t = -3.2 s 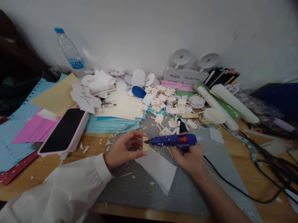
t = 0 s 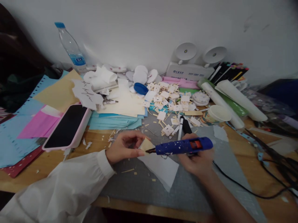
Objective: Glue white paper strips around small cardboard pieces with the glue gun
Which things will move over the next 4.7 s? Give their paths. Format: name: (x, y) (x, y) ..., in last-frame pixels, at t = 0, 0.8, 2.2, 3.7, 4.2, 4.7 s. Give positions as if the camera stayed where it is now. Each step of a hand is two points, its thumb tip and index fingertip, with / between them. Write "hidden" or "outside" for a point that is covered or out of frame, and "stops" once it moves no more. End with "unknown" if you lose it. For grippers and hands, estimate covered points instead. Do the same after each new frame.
small tan cardboard piece: (147, 147) (147, 148) (145, 145) (148, 151) (148, 154) (148, 151)
left hand: (145, 155)/(149, 141) (144, 155)/(148, 140) (143, 154)/(148, 138) (145, 162)/(151, 144) stops
right hand: (178, 147)/(180, 146) (177, 149)/(183, 147) (183, 144)/(186, 143) (183, 143)/(187, 145) (183, 145)/(186, 146) (183, 148)/(185, 147)

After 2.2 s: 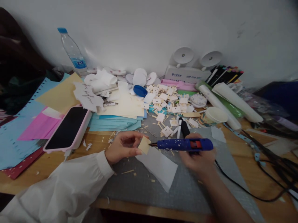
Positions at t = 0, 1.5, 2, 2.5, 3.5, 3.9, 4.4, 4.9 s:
blue glue gun: (188, 145) (190, 145) (189, 147) (189, 150) (187, 146) (187, 149) (189, 148) (189, 151)
small tan cardboard piece: (144, 146) (147, 151) (147, 154) (147, 151) (146, 151) (146, 150) stops
left hand: (142, 154)/(147, 139) (144, 161)/(150, 144) (144, 162)/(151, 144) (145, 161)/(151, 143) (143, 158)/(149, 142) stops

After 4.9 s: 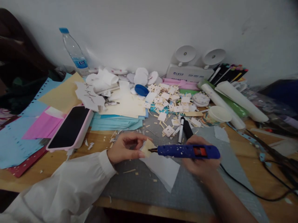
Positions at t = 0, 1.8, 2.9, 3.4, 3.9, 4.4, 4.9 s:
blue glue gun: (192, 152) (193, 157) (234, 153) stops
small tan cardboard piece: (149, 148) (149, 151) (148, 147) (143, 147) (154, 149) (153, 154) (150, 150)
wide white paper strip: (162, 168) (162, 168) (162, 168) (162, 168) (162, 168) (156, 161) (153, 158)
left hand: (145, 158)/(150, 141) (146, 159)/(152, 144) (147, 152)/(148, 144) (144, 152)/(144, 148) (143, 146)/(146, 142) (144, 145)/(144, 152) (142, 139)/(143, 150)
right hand: (182, 150)/(185, 149) (182, 152)/(188, 152) (253, 180)/(282, 177) (145, 161)/(140, 150) (158, 158)/(159, 149) (157, 159)/(160, 153) (153, 157)/(155, 150)

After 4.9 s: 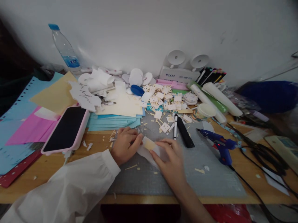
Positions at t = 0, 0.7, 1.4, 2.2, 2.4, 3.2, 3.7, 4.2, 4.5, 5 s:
small tan cardboard piece: (149, 145) (149, 145) (149, 148) (149, 147) (150, 147) (150, 153) (155, 143) (160, 147) stops
wide white paper strip: (152, 153) (151, 154) (152, 153) (155, 153) (152, 154) (150, 159) (153, 153) (156, 159) (155, 161) (155, 162)
left hand: (142, 135)/(142, 146) (142, 135)/(143, 146) (147, 147)/(144, 152) (148, 150)/(149, 149) (145, 145)/(150, 139) (152, 147)/(149, 146) (149, 137)/(148, 140) (151, 141)/(151, 143) stops
right hand: (153, 151)/(155, 144) (152, 151)/(154, 145) (155, 158)/(153, 148) (161, 154)/(162, 148) (161, 153)/(160, 154) (155, 150)/(157, 149) (153, 138)/(154, 140) (154, 141)/(155, 142) (154, 142)/(153, 143) (154, 143)/(153, 144)

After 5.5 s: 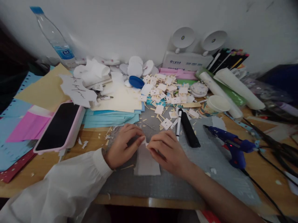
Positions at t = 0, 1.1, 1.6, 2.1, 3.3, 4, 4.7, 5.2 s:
blue glue gun: (232, 141) (232, 141) (232, 141) (232, 141) (232, 141) (232, 141) (232, 141) (263, 129)
small tan cardboard piece: hidden (157, 144) (157, 141) (158, 139) (165, 152) (145, 142) (143, 143) (143, 144)
wide white paper strip: (147, 160) (151, 161) (150, 157) (153, 153) (169, 174) (150, 162) (134, 167) (139, 160)
narrow white paper strip: hidden (145, 141) (144, 141) (143, 143) (125, 120) stops
left hand: (144, 137)/(145, 140) (148, 143)/(146, 149) (148, 142)/(145, 146) (148, 144)/(144, 149) (127, 119)/(124, 110) (144, 146)/(142, 146) (142, 139)/(144, 133) (138, 152)/(138, 151)
right hand: (151, 148)/(148, 149) (150, 146)/(152, 145) (154, 148)/(151, 146) (150, 146)/(152, 141) (162, 162)/(158, 160) (153, 164)/(155, 148) (229, 155)/(244, 150) (241, 137)/(264, 130)

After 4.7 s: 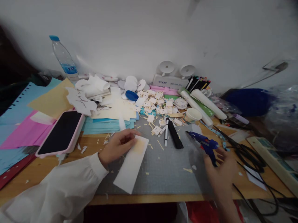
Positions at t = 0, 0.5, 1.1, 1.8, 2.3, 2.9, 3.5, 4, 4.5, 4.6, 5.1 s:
blue glue gun: (205, 142) (219, 130) (155, 134) (153, 135) (155, 135) (156, 135) (159, 135) (206, 137) (215, 145) stops
wide white paper strip: (131, 165) (135, 160) stops
left hand: (138, 140)/(140, 136) (135, 152)/(135, 153) (133, 157)/(135, 153) (133, 155)/(135, 153) (133, 154)/(136, 152) (133, 153)/(136, 152) (132, 153)/(136, 152) (131, 154)/(132, 155) (132, 153)/(131, 156) stops
right hand: (205, 153)/(214, 148) (208, 137)/(222, 132) (158, 138)/(158, 134) (158, 140)/(157, 136) (159, 139)/(158, 136) (161, 139)/(159, 134) (164, 139)/(163, 134) (198, 141)/(205, 139) unknown

